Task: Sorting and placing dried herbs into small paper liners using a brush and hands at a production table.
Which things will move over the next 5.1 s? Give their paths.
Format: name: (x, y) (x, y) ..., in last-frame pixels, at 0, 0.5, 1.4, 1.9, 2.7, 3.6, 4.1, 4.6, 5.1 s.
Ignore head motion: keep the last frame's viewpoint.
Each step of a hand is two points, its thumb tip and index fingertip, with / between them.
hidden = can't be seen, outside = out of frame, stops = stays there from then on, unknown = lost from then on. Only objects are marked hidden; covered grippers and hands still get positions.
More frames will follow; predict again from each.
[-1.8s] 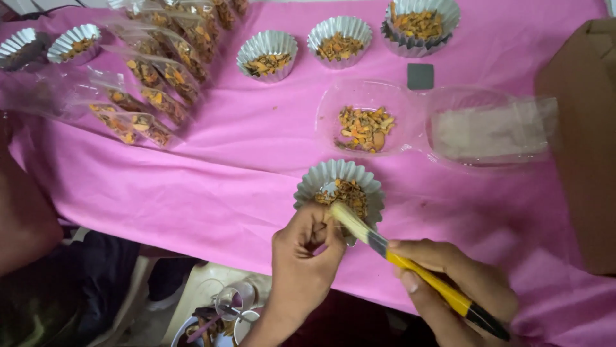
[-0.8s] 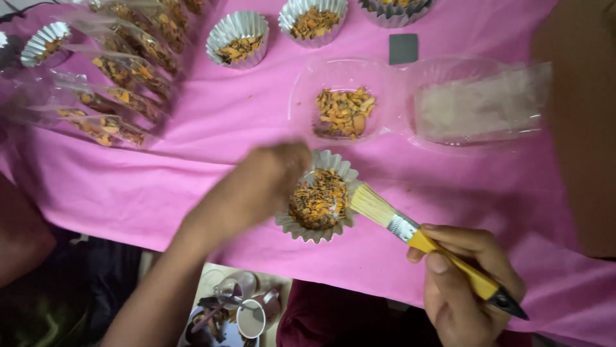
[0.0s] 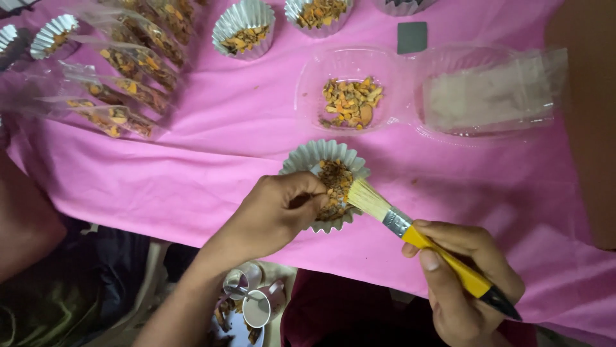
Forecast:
yellow-handled paintbrush: (425, 245) (380, 246) (336, 221) (393, 217) (398, 241) (415, 234) (413, 237) (424, 237) (410, 237)
small orange dried herb piece: hidden (306, 192) (314, 251) (307, 215) hidden hidden hidden hidden hidden
left hand: (323, 202)/(325, 209) (309, 199)/(313, 205) (310, 252)/(313, 254) (307, 221)/(306, 230) (317, 95)/(325, 100) (290, 198)/(308, 191) (302, 181)/(305, 187) (327, 179)/(327, 182) (325, 160)/(322, 165)
right hand: (430, 252)/(428, 226) (384, 256)/(379, 229) (332, 242)/(317, 236) (394, 221)/(378, 225) (397, 244)/(392, 217) (416, 240)/(416, 209) (414, 243)/(415, 213) (424, 244)/(429, 216) (408, 245)/(408, 217)

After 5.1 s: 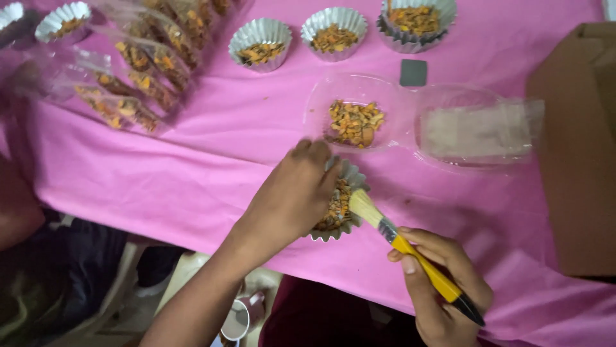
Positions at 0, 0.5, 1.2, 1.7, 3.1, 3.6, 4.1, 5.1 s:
yellow-handled paintbrush: (409, 252) (401, 258) (400, 253) (400, 251) (405, 250) (397, 244) (400, 256) (403, 258)
stack of long clear plastic bags: (481, 131) (473, 129) (470, 79) (482, 48) outside hidden hidden hidden
left hand: (335, 175)/(331, 178) (523, 175)/(511, 151) (471, 55)/(435, 76) (457, 33)/(398, 58) outside (35, 85)/(13, 72) unknown
right hand: (407, 258)/(408, 233) (393, 265)/(391, 235) (396, 266)/(395, 236) (397, 266)/(396, 236) (401, 251)/(399, 229) (397, 250)/(395, 226) (396, 265)/(395, 239) (401, 271)/(396, 243)

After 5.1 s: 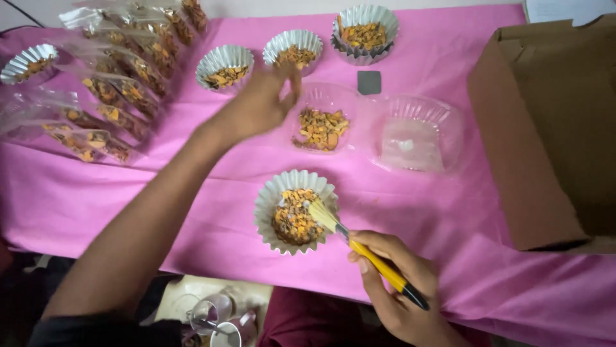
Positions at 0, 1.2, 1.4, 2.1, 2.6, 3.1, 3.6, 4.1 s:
yellow-handled paintbrush: (364, 251) (366, 248) (370, 229) (324, 233) (284, 202) (296, 205) (362, 218) (329, 243)
orange dried herb slice: hidden (294, 141) (279, 177) (261, 189) (265, 212) (269, 217) (279, 200) (279, 207)
left hand: (303, 101)/(301, 106) (297, 131)/(286, 151) (273, 166)/(284, 180) (254, 185)/(263, 204) (256, 204)/(260, 220) (271, 228)/(267, 239) (273, 212)/(265, 230) (283, 213)/(265, 228)
right hand: (363, 263)/(357, 238) (366, 258)/(363, 234) (372, 240)/(373, 215) (327, 247)/(321, 218) (269, 222)/(263, 206) (284, 218)/(276, 200) (358, 233)/(351, 210) (333, 248)/(321, 229)

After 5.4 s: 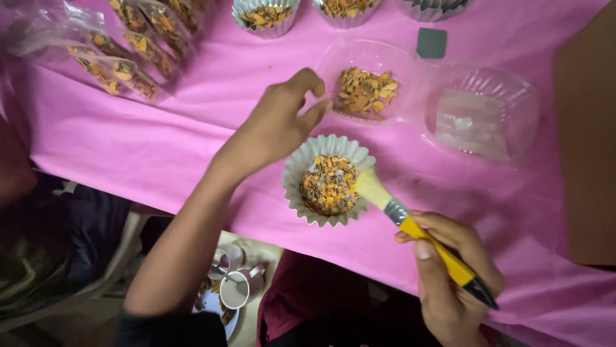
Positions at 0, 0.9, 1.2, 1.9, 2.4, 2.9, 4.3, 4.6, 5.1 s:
yellow-handled paintbrush: (420, 233) (427, 228) (422, 231) (416, 233) (415, 231) (415, 234) (392, 127) (358, 139) (356, 170)
large orange dried herb slice: hidden hidden hidden hidden hidden hidden (304, 115) (315, 162) (327, 192)
left hand: (329, 109)/(323, 105) (330, 164)/(320, 172) (326, 175)/(314, 185) (232, 1)/(237, 10) (238, 6)/(237, 9) outside/(234, 1) (284, 141)/(286, 140) (305, 175)/(305, 171) (325, 198)/(308, 206)
right hand: (423, 242)/(422, 216) (433, 242)/(437, 216) (428, 243)/(432, 217) (421, 243)/(418, 219) (420, 242)/(414, 219) (420, 245)/(416, 222) (369, 150)/(357, 141) (329, 156)/(324, 146) (329, 187)/(328, 179)

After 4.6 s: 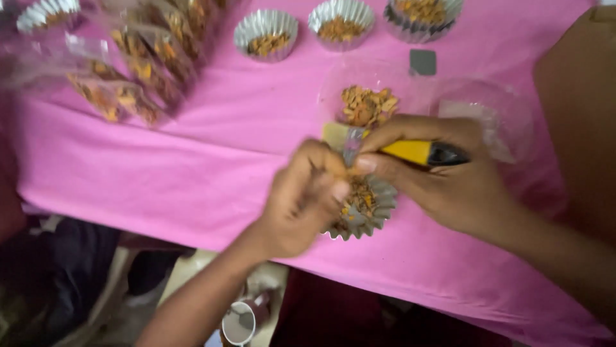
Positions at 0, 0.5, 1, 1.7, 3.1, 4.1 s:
yellow-handled paintbrush: (393, 147) (389, 179) (476, 203) (455, 218) (419, 184) (447, 229)
large orange dried herb slice: (350, 173) (362, 204) (348, 193) (342, 185) (373, 193) (330, 170)
left hand: (343, 187)/(339, 184) (362, 211)/(342, 220) (347, 197)/(324, 226) (349, 189)/(340, 219) (365, 216)/(365, 222) (330, 185)/(331, 200)
right hand: (364, 167)/(359, 158) (362, 199)/(361, 191) (504, 220)/(449, 188) (478, 220)/(431, 203) (403, 199)/(392, 180) (430, 226)/(413, 203)

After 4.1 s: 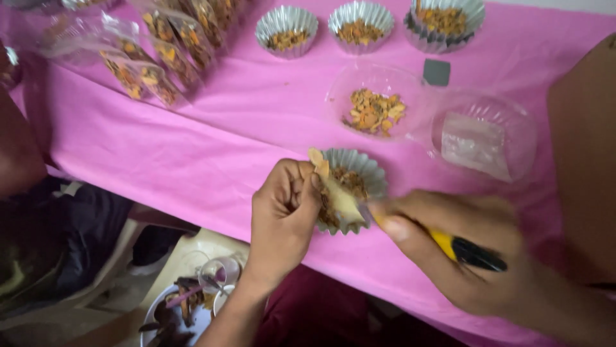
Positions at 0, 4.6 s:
yellow-handled paintbrush: (409, 227) (391, 226)
left hand: (316, 177)/(316, 191) (266, 37)/(268, 40)
right hand: (394, 222)/(382, 200) (403, 265)/(379, 252)

